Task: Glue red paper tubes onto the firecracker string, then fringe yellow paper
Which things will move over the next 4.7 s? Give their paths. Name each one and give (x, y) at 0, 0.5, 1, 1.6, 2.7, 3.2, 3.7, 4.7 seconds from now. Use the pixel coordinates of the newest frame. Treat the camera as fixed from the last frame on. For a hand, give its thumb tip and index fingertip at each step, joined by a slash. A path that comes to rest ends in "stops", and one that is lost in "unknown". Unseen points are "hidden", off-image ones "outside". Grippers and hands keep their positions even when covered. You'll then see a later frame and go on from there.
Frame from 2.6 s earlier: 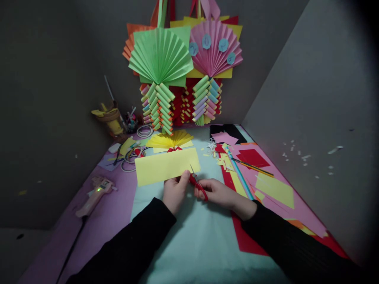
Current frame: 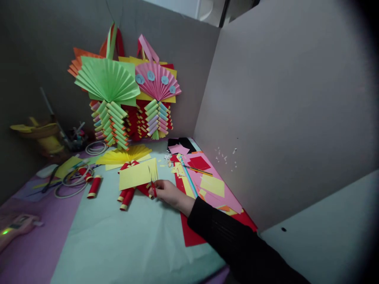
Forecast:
pale yellow paper strip: (138, 174) (137, 178) (137, 177) (132, 173) (121, 176) (121, 175) (121, 175) (129, 178)
white wireless earbud: hidden (90, 246) (76, 227) stops
right hand: (147, 192)/(150, 195) (146, 195)/(150, 197) (147, 193)/(150, 196) (149, 192)/(152, 193) (145, 201)/(150, 201) (146, 201)/(150, 202) (146, 199)/(151, 201) (146, 196)/(152, 198)

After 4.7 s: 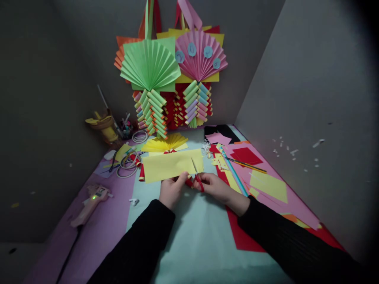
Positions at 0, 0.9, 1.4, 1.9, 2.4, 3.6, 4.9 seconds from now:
pale yellow paper strip: (173, 166) (159, 164) (164, 165) (165, 165) (166, 165) (173, 167) (165, 166)
red-handled scissors: (198, 177) (193, 185) (196, 182) (196, 183) (196, 182) (198, 178) (196, 183)
left hand: (187, 173)/(188, 175) (177, 168)/(178, 170) (181, 170)/(181, 168) (181, 170)/(182, 170) (182, 170)/(183, 170) (188, 174)/(188, 182) (182, 170)/(182, 168)
right hand: (192, 186)/(197, 188) (192, 196)/(193, 195) (192, 193)/(195, 192) (193, 193)/(196, 193) (192, 192)/(197, 192) (192, 188)/(197, 188) (193, 192)/(195, 192)

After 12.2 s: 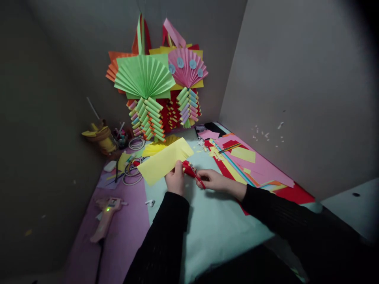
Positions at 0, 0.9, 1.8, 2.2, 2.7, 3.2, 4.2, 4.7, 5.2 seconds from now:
pale yellow paper strip: (165, 161) (172, 163) (172, 163) (173, 164) (174, 164) (178, 164) (166, 162) (173, 164) (173, 165)
left hand: (180, 161)/(182, 164) (187, 164)/(188, 169) (187, 165)/(187, 168) (187, 164)/(188, 167) (189, 165)/(189, 167) (191, 167)/(191, 169) (183, 163)/(185, 170) (188, 164)/(186, 163) (188, 165)/(186, 164)

